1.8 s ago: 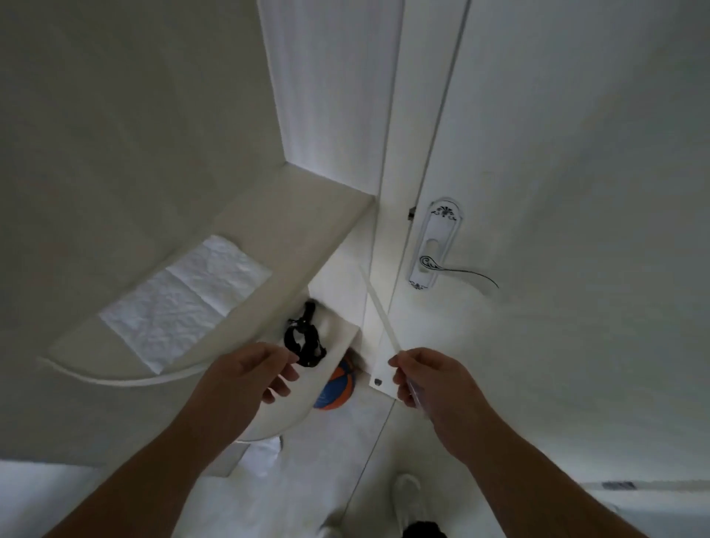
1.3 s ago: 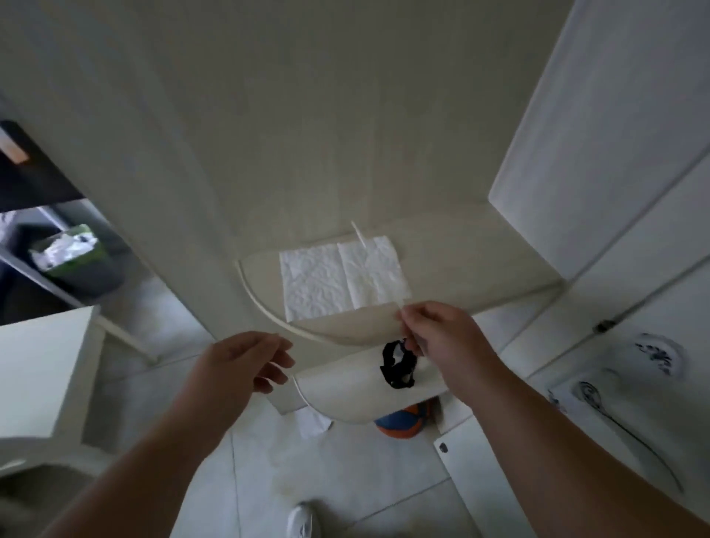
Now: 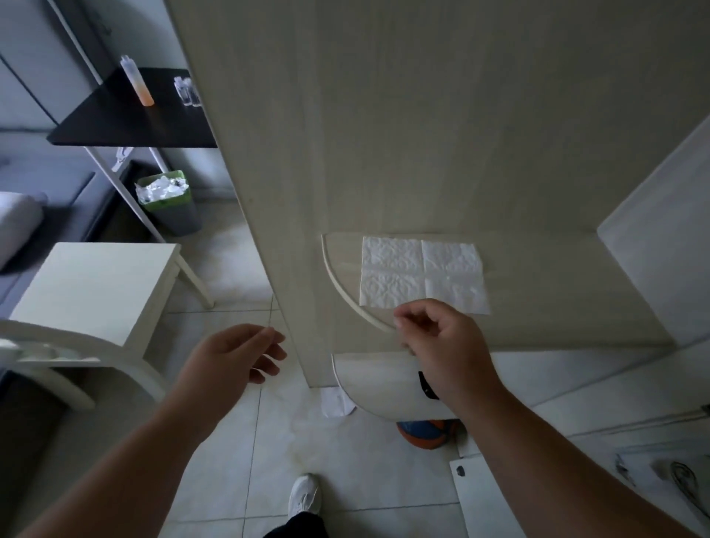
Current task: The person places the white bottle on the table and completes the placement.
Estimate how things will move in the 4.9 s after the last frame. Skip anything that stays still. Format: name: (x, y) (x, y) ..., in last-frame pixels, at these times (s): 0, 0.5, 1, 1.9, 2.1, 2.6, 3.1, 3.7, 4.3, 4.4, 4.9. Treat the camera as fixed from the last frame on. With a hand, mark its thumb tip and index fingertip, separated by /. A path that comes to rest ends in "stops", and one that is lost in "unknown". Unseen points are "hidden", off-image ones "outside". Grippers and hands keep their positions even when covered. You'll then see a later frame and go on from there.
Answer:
left hand: (265, 336)/(281, 343) (102, 385)/(117, 384) outside (77, 187)/(89, 192) (89, 166)/(98, 170) (117, 125)/(123, 125) (129, 91)/(136, 91) (119, 79)/(124, 80) (131, 85)/(130, 78) (134, 82)/(133, 73) (144, 79)/(143, 77)
right hand: (397, 317)/(392, 317) (249, 364)/(243, 366) (142, 328)/(130, 334) (170, 194)/(167, 197) (181, 169)/(177, 170) (192, 128)/(188, 128) (199, 96)/(193, 94) (193, 72)/(187, 69) (177, 64)/(173, 63) (176, 69)/(175, 68) (172, 72)/(175, 73)

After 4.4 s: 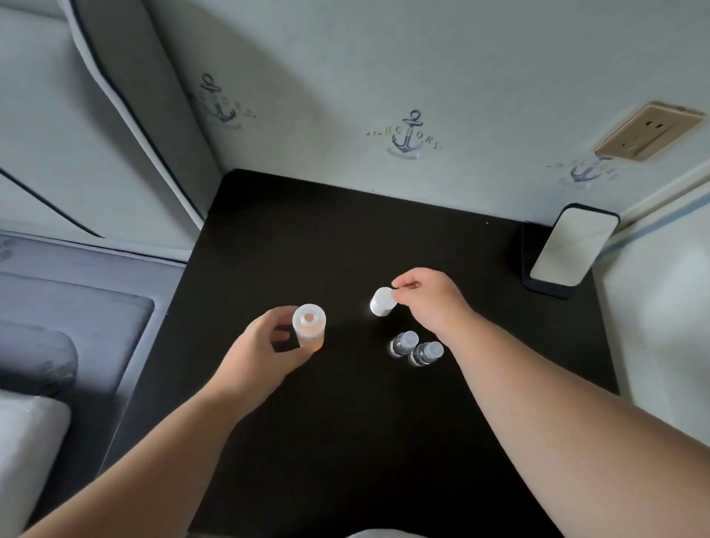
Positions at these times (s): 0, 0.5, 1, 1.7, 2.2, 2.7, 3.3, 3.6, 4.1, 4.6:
frosted white and orange bottle: (309, 329) (313, 325) (327, 326) (328, 348) (338, 328) (334, 332) (351, 324) stops
white bottle cap: (383, 302) (375, 292) (366, 287) (365, 306) (385, 290) (381, 294) (401, 293) (399, 288) (401, 289) (400, 295)
left hand: (308, 351)/(303, 313) (329, 335)/(319, 311) (349, 331)/(337, 306) (351, 351)/(347, 331) (360, 336)/(355, 308) (359, 332)/(353, 306) (369, 330)/(365, 308) stops
right hand: (396, 290)/(391, 283) (381, 288)/(377, 274) (377, 287)/(359, 254) (388, 302)/(352, 285) (391, 277)/(376, 250) (397, 295)/(370, 276) (392, 280)/(379, 261) (381, 283)/(383, 260) (390, 293)/(386, 259) (395, 293)/(392, 257)

